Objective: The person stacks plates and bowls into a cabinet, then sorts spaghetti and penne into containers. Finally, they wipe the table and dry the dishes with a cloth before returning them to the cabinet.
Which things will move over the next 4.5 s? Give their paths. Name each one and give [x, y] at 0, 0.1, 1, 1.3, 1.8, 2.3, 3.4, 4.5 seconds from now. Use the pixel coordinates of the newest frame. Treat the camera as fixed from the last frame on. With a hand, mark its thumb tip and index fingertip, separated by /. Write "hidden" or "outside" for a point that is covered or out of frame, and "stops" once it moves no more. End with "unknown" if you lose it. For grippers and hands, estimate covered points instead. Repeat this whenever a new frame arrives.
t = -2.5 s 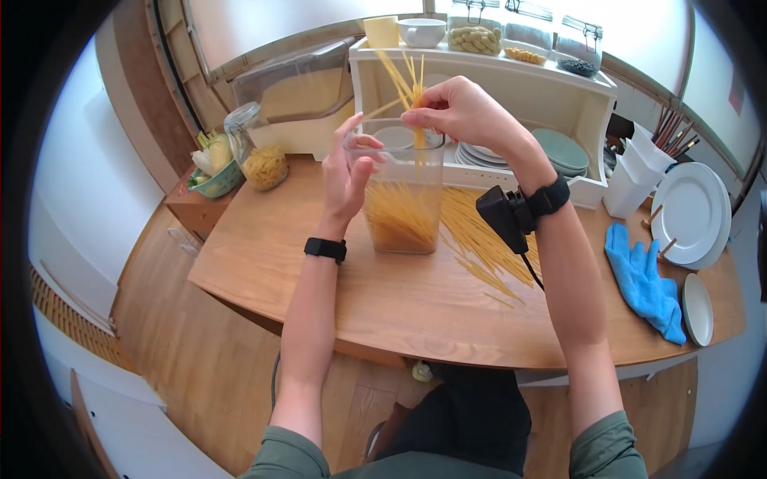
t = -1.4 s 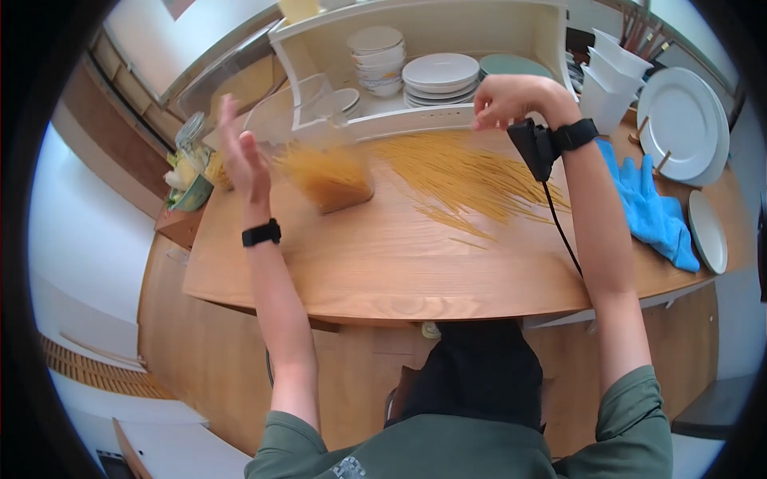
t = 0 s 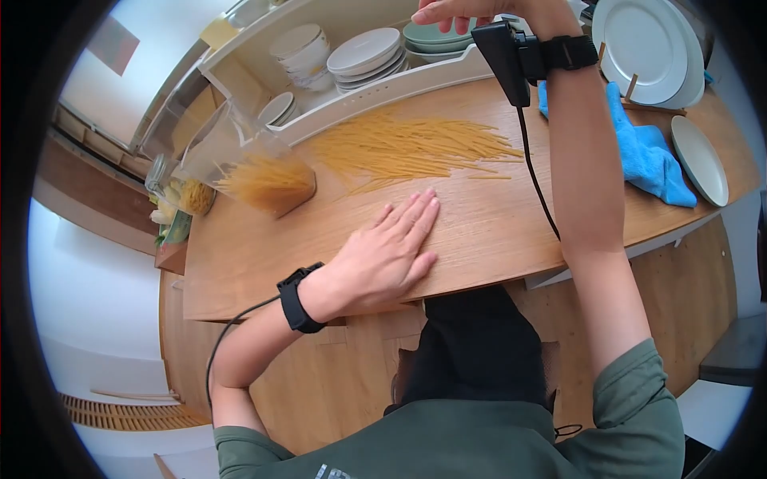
loose pile of spaghetti: [407, 148] [407, 148] [412, 143] [408, 138] [391, 140] [371, 146] stops
bunch of spaghetti: hidden hidden hidden hidden [450, 121] [429, 97] [346, 50] [138, 85]
left hand: [428, 253]/[433, 200] [415, 245]/[423, 194] [452, 162]/[442, 110] [464, 147]/[449, 124] [464, 138]/[451, 132] [440, 104]/[430, 102] [353, 54]/[361, 63] [135, 77]/[153, 75]
right hand: [416, 20]/[438, 25] [414, 18]/[438, 25] [417, 25]/[437, 30] [417, 26]/[437, 30] [415, 27]/[435, 33] [422, 24]/[443, 31] [351, 51]/[364, 56] outside

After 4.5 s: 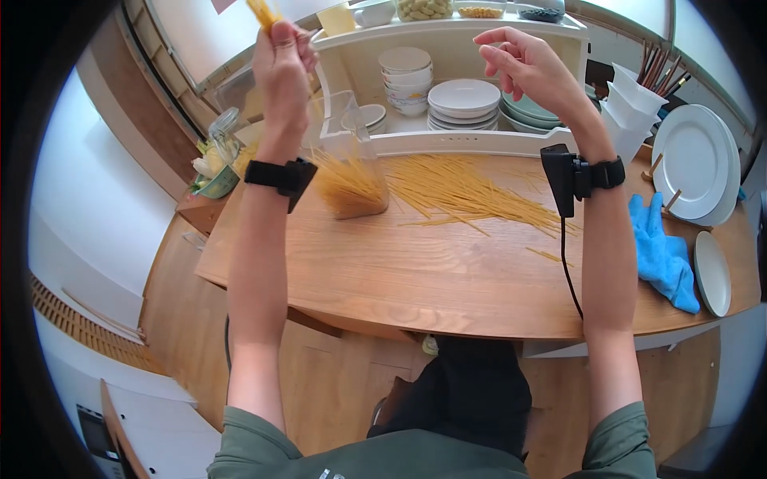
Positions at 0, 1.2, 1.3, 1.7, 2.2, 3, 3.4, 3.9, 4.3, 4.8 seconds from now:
loose pile of spaghetti: [461, 192] [461, 192] [461, 192] [461, 192] [461, 192] [479, 193] [474, 187] [476, 185] stops
bunch of spaghetti: [278, 31] [280, 84] [282, 85] [290, 72] hidden hidden hidden hidden hidden hidden
left hand: [279, 21]/[298, 31] [285, 63]/[296, 71] [288, 63]/[298, 71] [293, 66]/[298, 67] [283, 64]/[289, 64] [458, 220]/[469, 176] [473, 207]/[475, 175] [472, 202]/[471, 173] [469, 195]/[464, 169] [467, 194]/[461, 166]
right hand: [484, 48]/[476, 43] [506, 55]/[502, 61] [508, 56]/[505, 63] [513, 60]/[508, 65] [522, 72]/[523, 78] [540, 178]/[552, 176] [484, 207]/[503, 186] [490, 205]/[503, 184] [496, 197]/[505, 186] [507, 189]/[514, 185]

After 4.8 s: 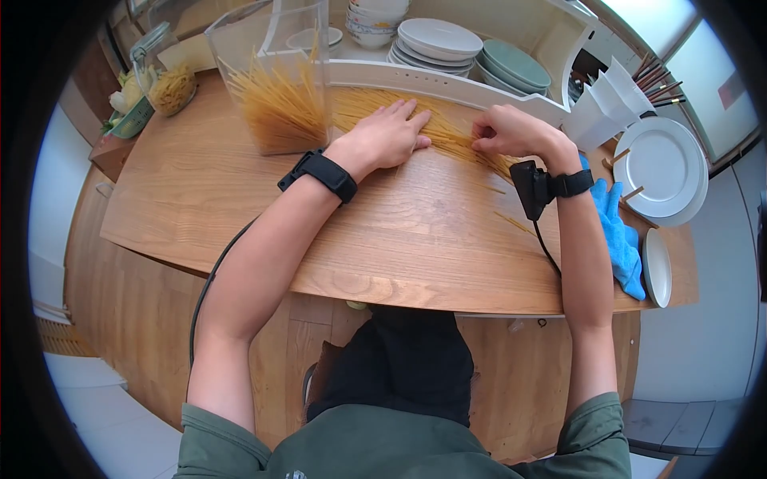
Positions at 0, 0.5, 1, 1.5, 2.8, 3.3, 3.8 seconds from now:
bunch of spaghetti: [482, 144] [488, 100] outside outside hidden hidden hidden
bunch of spaghetti: hidden hidden hidden hidden [509, 167] [500, 160] [525, 151]
left hand: [429, 141]/[424, 110] [427, 141]/[420, 108] [437, 151]/[430, 115] [437, 153]/[427, 126] [428, 142]/[423, 132] [432, 136]/[433, 129] [434, 125]/[436, 115]
right hand: [477, 145]/[483, 142] [489, 114]/[502, 120] outside outside [507, 187]/[519, 160] [500, 165]/[512, 159] [520, 153]/[526, 157]

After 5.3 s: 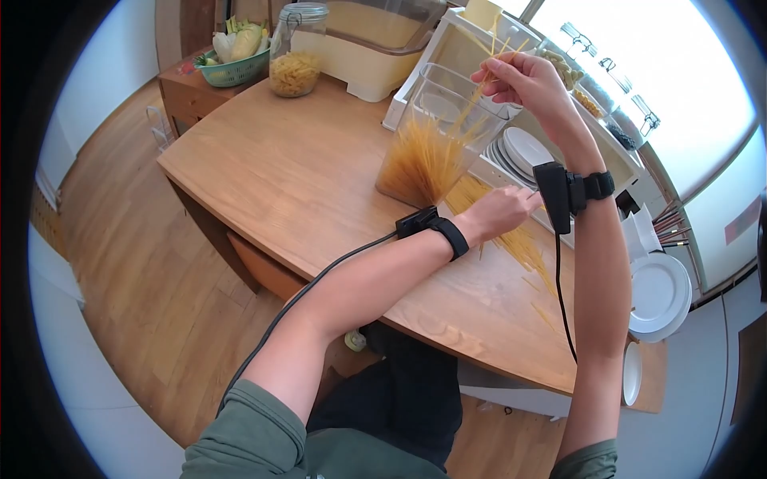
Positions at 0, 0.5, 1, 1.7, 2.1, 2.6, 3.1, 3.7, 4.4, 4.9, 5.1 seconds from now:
clear plastic spaghetti container: [439, 141] [439, 141] [439, 141] [439, 141] [439, 141] [439, 141] [439, 141] [439, 141] [402, 93] [400, 96] [415, 112]
bunch of spaghetti: [521, 204] [516, 205] [538, 202] [571, 139] [514, 27] hidden hidden hidden hidden hidden hidden
left hand: [524, 206]/[538, 194] [519, 208]/[524, 202] [530, 206]/[538, 199] [586, 129]/[582, 136] [529, 2]/[527, 14] [477, 48]/[474, 53] [514, 115]/[497, 114] [505, 91]/[496, 54] [424, 58]/[384, 23] [413, 66]/[372, 34] [429, 74]/[399, 41]
right hand: [491, 59]/[481, 67] [479, 77]/[473, 80] [560, 132]/[554, 125] [633, 179]/[624, 177] [640, 186]/[631, 182] [648, 201]/[641, 202] [641, 197]/[634, 200] [637, 195]/[629, 198] [633, 191]/[624, 191] [623, 190]/[614, 191] [617, 181]/[608, 176]

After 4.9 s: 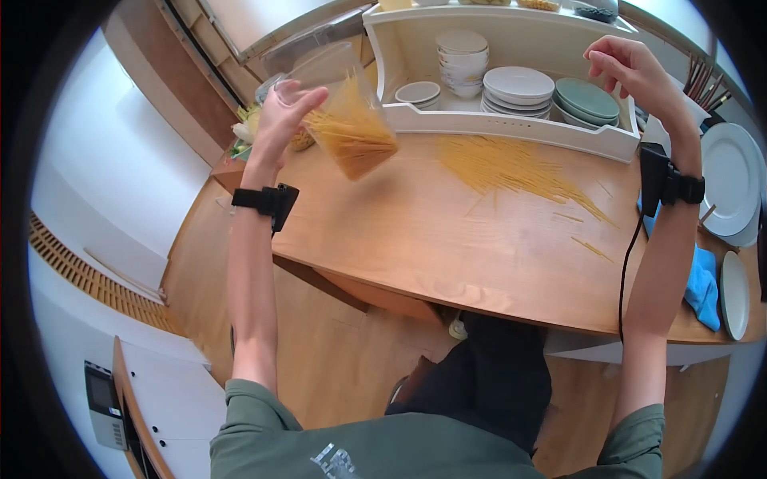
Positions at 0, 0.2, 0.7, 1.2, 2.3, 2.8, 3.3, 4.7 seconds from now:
clear plastic spaghetti container: [340, 115] [353, 121] [343, 132] [324, 119] [351, 135] [364, 130] stops
loose pile of spaghetti: [508, 170] [508, 170] [508, 170] [508, 170] [508, 170] [485, 163] [481, 164] [456, 157]
left hand: [323, 94]/[297, 87] [331, 93]/[313, 80] [311, 112]/[295, 77] [350, 116]/[272, 92] [338, 101]/[297, 98] [323, 105]/[280, 95] [448, 106]/[450, 99] [436, 157]/[433, 149]
right hand: [588, 59]/[585, 67] [560, 53]/[554, 56] [308, 78]/[322, 81] [313, 114]/[314, 104] [451, 94]/[476, 87] [478, 163]/[516, 145] [455, 180]/[498, 153] [461, 166]/[470, 160]

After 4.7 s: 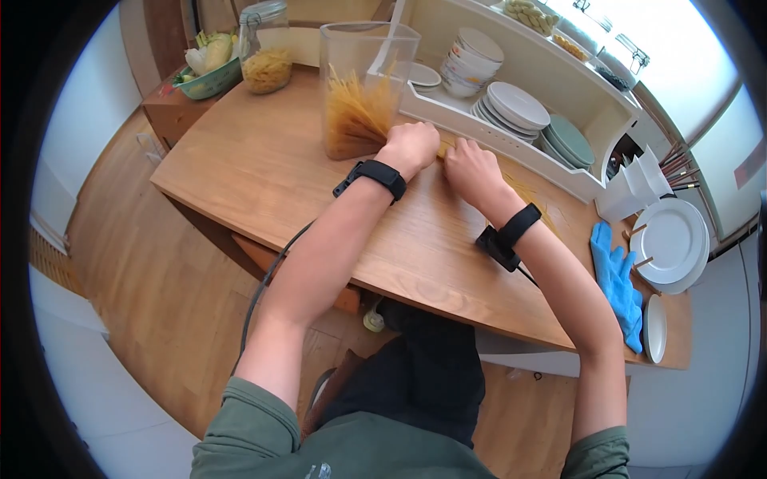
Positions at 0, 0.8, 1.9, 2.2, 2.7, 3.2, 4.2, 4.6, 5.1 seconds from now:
loose pile of spaghetti: [453, 156] [461, 166] [496, 187] stops
bunch of spaghetti: [467, 162] [471, 156] [503, 132] [521, 107] [526, 20] outside outside hidden hidden
left hand: [424, 147]/[421, 137] [431, 151]/[423, 145] [487, 215]/[473, 192] [489, 215]/[469, 194] [492, 214]/[468, 195] [491, 214]/[470, 195] stops
right hand: [447, 164]/[455, 161] [455, 144]/[468, 148] [502, 97]/[494, 117] [525, 73]/[513, 90] outside outside outside outside outside

